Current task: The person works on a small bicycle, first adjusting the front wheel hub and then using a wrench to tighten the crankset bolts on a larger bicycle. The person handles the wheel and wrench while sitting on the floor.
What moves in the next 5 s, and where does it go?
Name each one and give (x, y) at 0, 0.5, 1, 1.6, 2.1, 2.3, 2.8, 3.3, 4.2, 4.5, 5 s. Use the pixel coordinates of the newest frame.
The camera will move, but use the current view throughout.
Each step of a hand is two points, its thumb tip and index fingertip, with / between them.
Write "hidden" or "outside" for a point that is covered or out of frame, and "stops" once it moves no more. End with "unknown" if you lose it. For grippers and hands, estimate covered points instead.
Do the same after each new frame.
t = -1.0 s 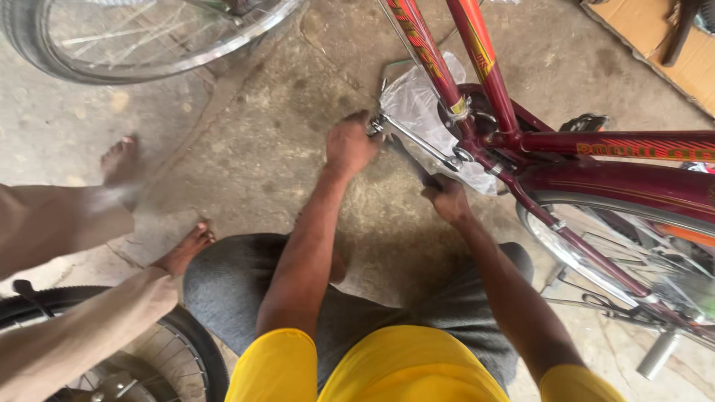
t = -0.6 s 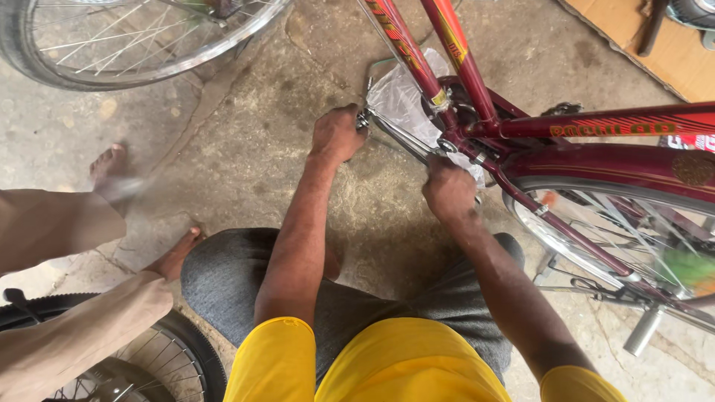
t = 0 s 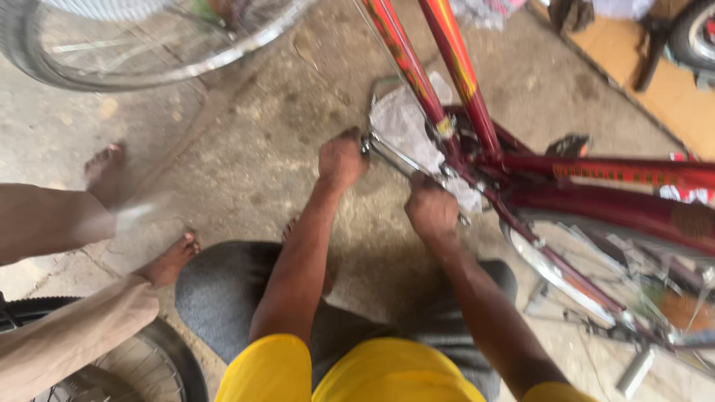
metal wrench: (407, 176) (373, 146) (416, 183) (404, 146) (412, 174) (401, 174) (395, 173) (401, 192) (412, 186) (402, 181) (379, 160)
chrome crank arm with pedal: (384, 145) (384, 140) (390, 135) (384, 133) (388, 147) (386, 150) (387, 151) (383, 153) (389, 162) (387, 160) (383, 154)
left hand: (366, 147)/(359, 133) (370, 149)/(354, 128) (381, 141)/(366, 124) (377, 142)/(365, 132) (374, 148)/(368, 137) (372, 154)/(363, 146) (373, 156)/(368, 143) (379, 160)/(365, 144) (375, 165)/(365, 153) (375, 165)/(367, 152) (370, 158)/(360, 155)
right hand: (417, 185)/(417, 181) (344, 129)/(348, 135) (433, 209)/(434, 202) (433, 180)/(433, 175) (423, 182)/(423, 170) (404, 180)/(410, 174) (388, 179)/(395, 171) (399, 209)/(404, 206) (418, 196)/(412, 179) (407, 189)/(408, 184) (364, 146)/(364, 148)

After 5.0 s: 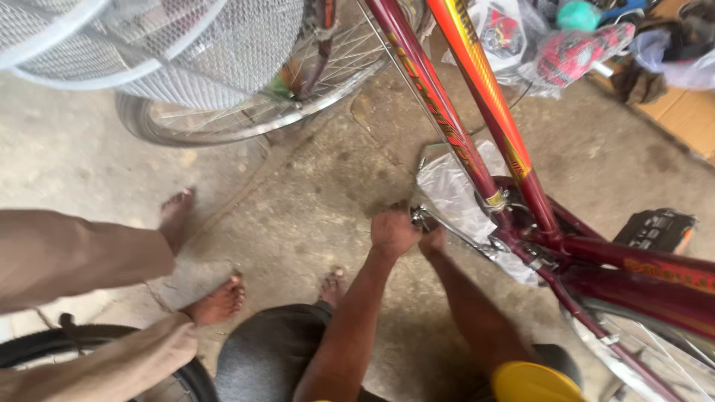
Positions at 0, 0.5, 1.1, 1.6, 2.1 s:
metal wrench: (426, 224) (452, 274) (462, 226) (451, 249) (499, 303)
chrome crank arm with pedal: (431, 218) (433, 200) (437, 194) (431, 207) (477, 269)
left hand: (417, 220)/(407, 217) (420, 212)/(415, 187) (417, 203)/(413, 193) (414, 210)/(403, 200) (482, 282)/(476, 275)
right hand: (411, 209)/(411, 210) (457, 296)/(458, 292) (494, 263)/(490, 236) (463, 278)/(457, 252) (521, 338)/(520, 326)

